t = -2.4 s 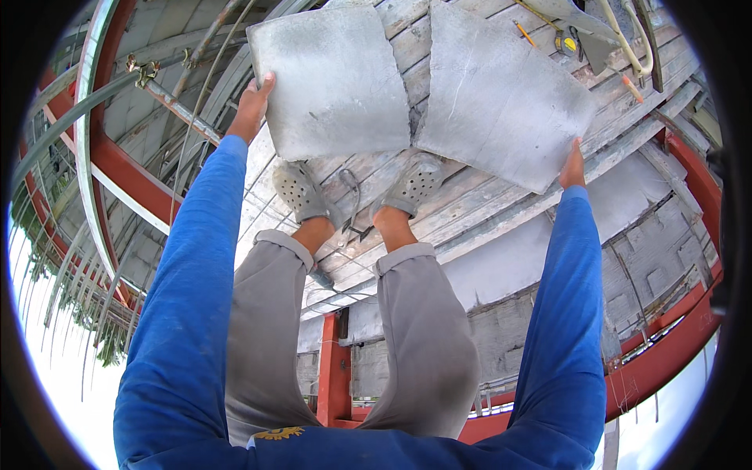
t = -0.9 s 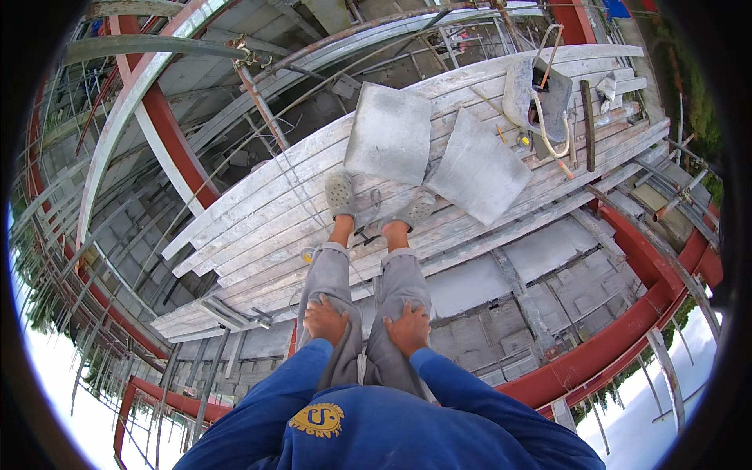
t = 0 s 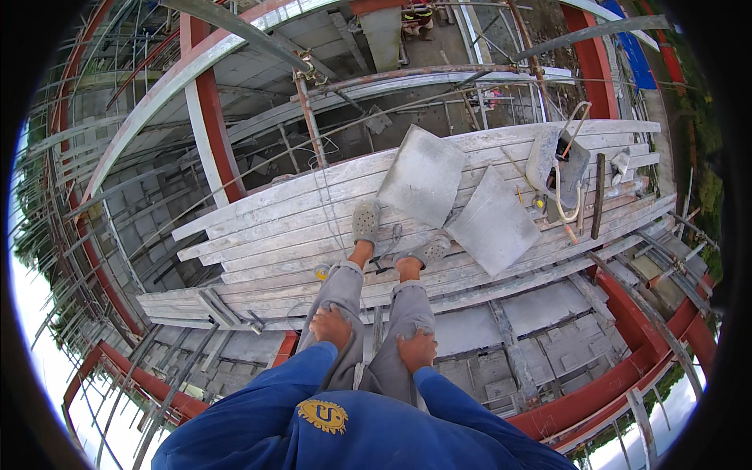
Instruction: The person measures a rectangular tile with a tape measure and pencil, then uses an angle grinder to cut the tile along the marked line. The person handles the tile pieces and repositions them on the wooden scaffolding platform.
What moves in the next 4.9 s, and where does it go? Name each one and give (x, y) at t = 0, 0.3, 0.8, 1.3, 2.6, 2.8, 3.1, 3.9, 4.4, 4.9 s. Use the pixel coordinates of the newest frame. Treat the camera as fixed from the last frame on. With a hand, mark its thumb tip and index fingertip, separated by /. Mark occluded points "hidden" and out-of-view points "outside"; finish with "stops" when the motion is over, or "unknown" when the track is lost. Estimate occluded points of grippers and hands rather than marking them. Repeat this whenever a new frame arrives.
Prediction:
smaller grey tile piece: (422, 175) (422, 175) (422, 175) (422, 175) (422, 175) (422, 175) (422, 175) (424, 177) (432, 176) (273, 221)
left hand: (348, 323)/(330, 309) (344, 318)/(332, 306) (337, 310)/(327, 298) (334, 304)/(325, 292) (334, 303)/(324, 294) (335, 304)/(325, 294) (339, 282)/(321, 266) (409, 170)/(397, 160) (434, 201)/(426, 198) (288, 248)/(277, 248)

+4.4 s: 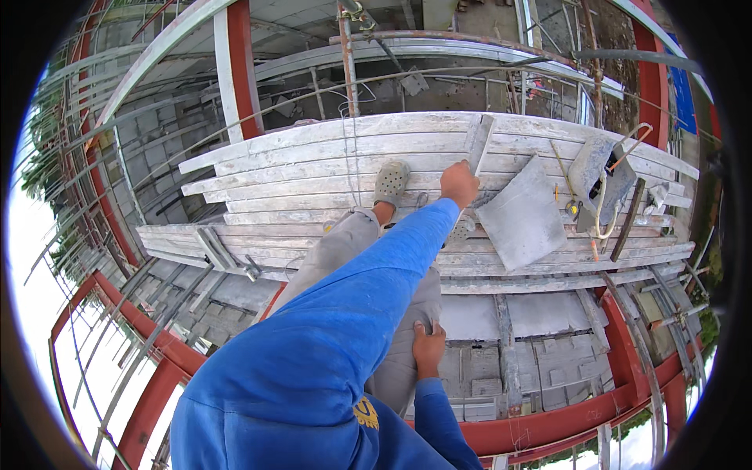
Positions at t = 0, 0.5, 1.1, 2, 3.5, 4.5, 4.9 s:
smaller grey tile piece: (478, 150) (276, 167) (254, 312) (289, 337) (176, 294) (168, 262) (160, 253)
left hand: (474, 179)/(466, 173) (299, 195)/(286, 192) (255, 317)/(246, 321) (307, 342)/(302, 340) (190, 305)/(190, 302) (179, 275)/(178, 271) (171, 262)/(169, 259)
right hand: (419, 323)/(435, 321) (495, 324)/(494, 320) (544, 295)/(540, 292) (595, 233)/(589, 227) (179, 247)/(189, 243) (191, 282)/(199, 281) (195, 278)/(202, 281)

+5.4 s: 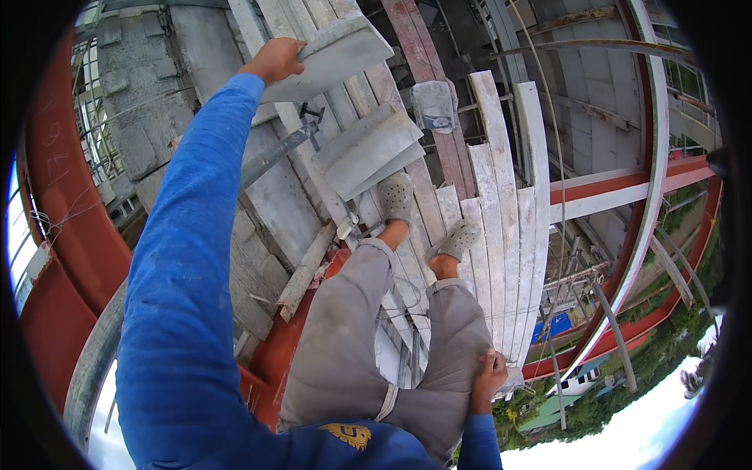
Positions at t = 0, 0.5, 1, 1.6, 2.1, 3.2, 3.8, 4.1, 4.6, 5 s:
smaller grey tile piece: (329, 59) (333, 59) (347, 67) (411, 127) (483, 260) (482, 367) (429, 370) (441, 359) (444, 339) (442, 349)
left hand: (300, 68)/(303, 44) (311, 65)/(313, 42) (324, 79)/(326, 59) (397, 159)/(396, 123) (483, 297)/(495, 272) (491, 379)/(493, 376) (443, 380)/(443, 378) (444, 373)/(445, 370) (443, 357)/(448, 353) (443, 362)/(447, 361)
right hand: (492, 349)/(484, 359) (491, 344)/(483, 354) (477, 354)/(474, 358) (452, 360)/(446, 357) (419, 390)/(410, 383) outside outside outside outside outside

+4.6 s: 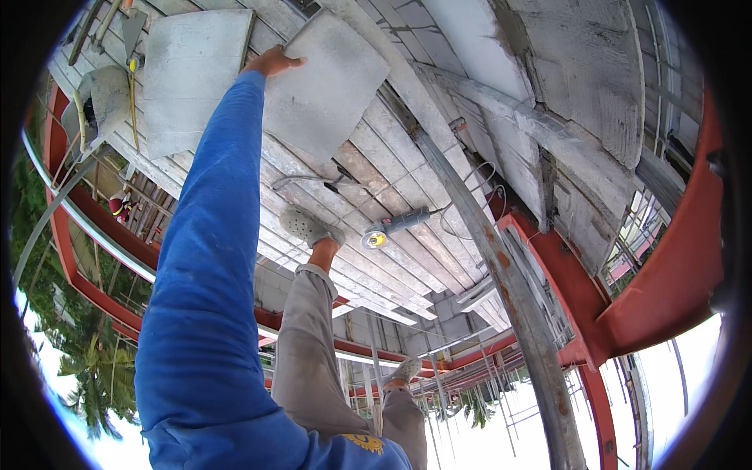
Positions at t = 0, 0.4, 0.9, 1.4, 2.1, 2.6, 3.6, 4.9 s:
larger grey tile piece: (192, 78) (192, 78) (192, 78) (192, 78) (204, 78) (184, 88) (203, 95) (210, 106)
left hand: (306, 63)/(281, 49) (316, 84)/(294, 69) (231, 254)/(230, 258) (175, 206)/(174, 201) (169, 71)/(159, 75) (154, 100)/(156, 97) (202, 112)/(188, 105) outside

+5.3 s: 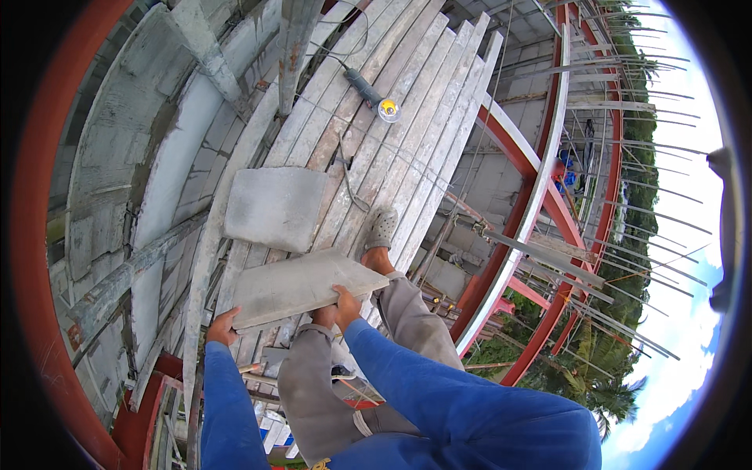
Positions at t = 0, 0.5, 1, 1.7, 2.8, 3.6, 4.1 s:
larger grey tile piece: (302, 288) (310, 316) (367, 218) (503, 69) (455, 69) (451, 89) (449, 91)
left hand: (239, 305)/(242, 308) (243, 366)/(246, 361) (283, 270)/(283, 273) (491, 20)/(476, 23) (451, 25)/(435, 25) (442, 49)/(433, 48) (451, 54)/(443, 57)
right hand: (334, 284)/(338, 286) (351, 298)/(360, 296) (426, 193)/(426, 202) (524, 100)/(515, 108) (469, 84)/(459, 89) (450, 111)/(435, 112) (446, 105)/(435, 107)

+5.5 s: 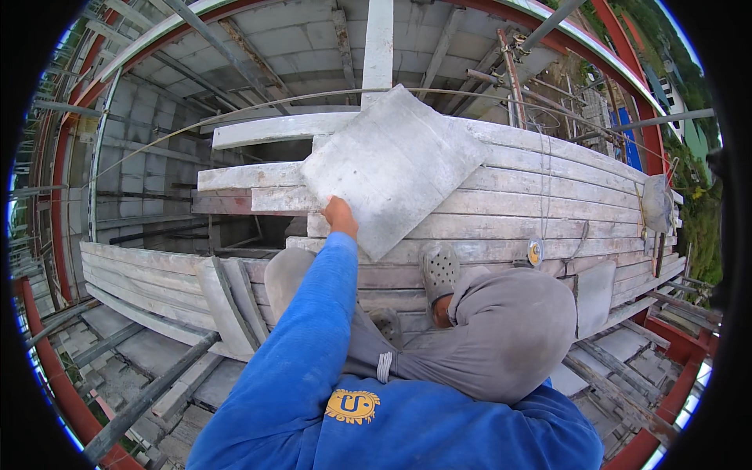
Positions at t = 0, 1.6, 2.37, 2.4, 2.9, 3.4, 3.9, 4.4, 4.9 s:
angle grinder: (532, 255) (374, 203) (347, 162) (343, 161) (325, 156) stops
left hand: (329, 195)/(328, 206) (345, 182)/(371, 194) (312, 209)/(308, 215) (304, 215)/(303, 219) (300, 269)/(304, 272) (196, 300)/(197, 289) (209, 336)/(208, 321) (209, 333)/(207, 318) (213, 325)/(209, 311)
right hand: (495, 303)/(511, 304) (382, 245)/(395, 224) (358, 203)/(370, 185) (357, 198)/(369, 182) (337, 189)/(350, 173) stops

